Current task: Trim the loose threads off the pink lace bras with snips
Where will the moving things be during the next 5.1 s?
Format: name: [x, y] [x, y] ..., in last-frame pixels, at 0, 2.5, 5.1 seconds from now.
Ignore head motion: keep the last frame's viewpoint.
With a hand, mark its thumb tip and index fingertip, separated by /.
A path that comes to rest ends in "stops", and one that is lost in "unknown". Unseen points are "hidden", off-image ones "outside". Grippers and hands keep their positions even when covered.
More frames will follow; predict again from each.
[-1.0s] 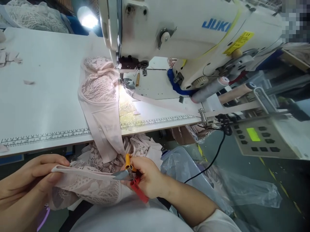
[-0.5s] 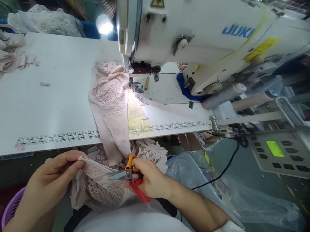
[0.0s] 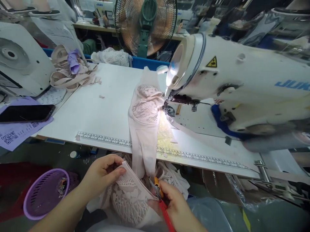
red and orange handled snips: [159, 195] [207, 229] [157, 179]
pink lace bra: [130, 200] [124, 210] [128, 191]
left hand: [123, 167]/[125, 169] [104, 174]/[97, 168] [144, 164]/[134, 169]
right hand: [148, 201]/[157, 201] [194, 222]/[197, 230] [151, 191]/[165, 195]

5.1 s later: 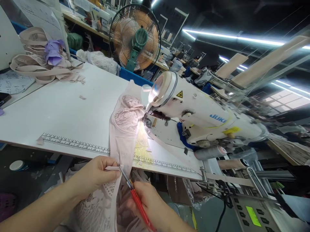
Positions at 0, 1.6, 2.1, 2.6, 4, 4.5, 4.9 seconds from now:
red and orange handled snips: [131, 188] outside [158, 221] [163, 218] [149, 215] [149, 217] [148, 218]
pink lace bra: [102, 203] outside [92, 226] [135, 216] [152, 216] [151, 212] [149, 211]
right hand: [124, 201]/[137, 204] outside [148, 216]/[152, 218] [153, 214]/[161, 219] [152, 228]/[152, 218] [150, 230]/[151, 221] [148, 228]/[150, 221]

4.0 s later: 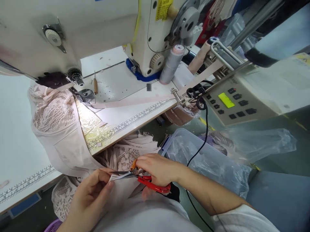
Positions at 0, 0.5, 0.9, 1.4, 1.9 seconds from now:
pink lace bra: [119, 193] [116, 191] [115, 191] [117, 192] [112, 198]
right hand: [145, 181]/[142, 175] [143, 185]/[144, 177] [142, 184]/[143, 177] [140, 184]/[143, 180] [133, 194]/[145, 176]

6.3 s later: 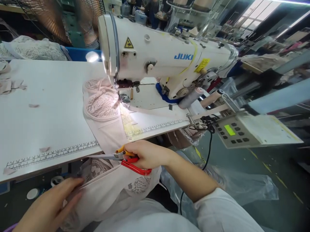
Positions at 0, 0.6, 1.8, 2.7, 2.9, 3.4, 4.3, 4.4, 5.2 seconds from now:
red and orange handled snips: [123, 158] [118, 155] [139, 184] [143, 168] [144, 173] [170, 156] [124, 179] [124, 179] [147, 172]
pink lace bra: [114, 190] [126, 186] [113, 194] [119, 195] [132, 203] [127, 191] [115, 202] stops
left hand: [83, 192]/[86, 185] [115, 173]/[110, 179] [109, 171]/[109, 177] [116, 176]/[117, 182] [131, 188]/[133, 184] [101, 183]/[107, 185] [113, 182]/[117, 189] [112, 181]/[116, 189] [92, 174]/[94, 160]
right hand: [130, 165]/[135, 158] [125, 164]/[131, 156] [142, 213]/[151, 187] [136, 190]/[147, 178] [137, 194]/[140, 185] [159, 163]/[161, 167] [123, 188]/[128, 182] [125, 186]/[128, 181] [140, 179]/[146, 177]

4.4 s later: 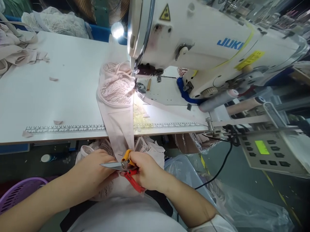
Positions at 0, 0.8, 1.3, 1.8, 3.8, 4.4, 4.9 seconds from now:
red and orange handled snips: [126, 168] [150, 166] [144, 141] [143, 142] [143, 155] [147, 176] [170, 171]
pink lace bra: [114, 186] [113, 185] [131, 182] [127, 182] [116, 185] [104, 193] hidden
left hand: [114, 166]/[117, 174] [97, 155]/[100, 142] [124, 148]/[127, 135] [130, 151]/[130, 155] [123, 149]/[115, 156] [95, 150]/[91, 155] unknown
right hand: [126, 174]/[130, 171] [142, 172]/[148, 172] [126, 151]/[134, 145] [126, 150]/[133, 144] [135, 165]/[147, 165] [145, 179]/[141, 177] unknown

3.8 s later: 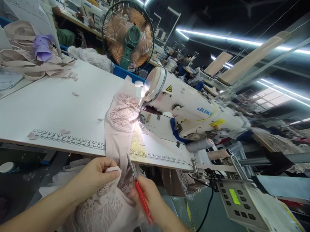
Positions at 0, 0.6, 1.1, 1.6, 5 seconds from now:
red and orange handled snips: [136, 182] [134, 209] [157, 208] [177, 207] [112, 170]
pink lace bra: [107, 209] [89, 219] hidden hidden hidden
pink lace bra: hidden hidden [124, 191] [114, 191] hidden
left hand: [122, 171]/[111, 176] [98, 166]/[92, 170] unknown
right hand: [127, 191]/[137, 194] [132, 213]/[128, 209] unknown

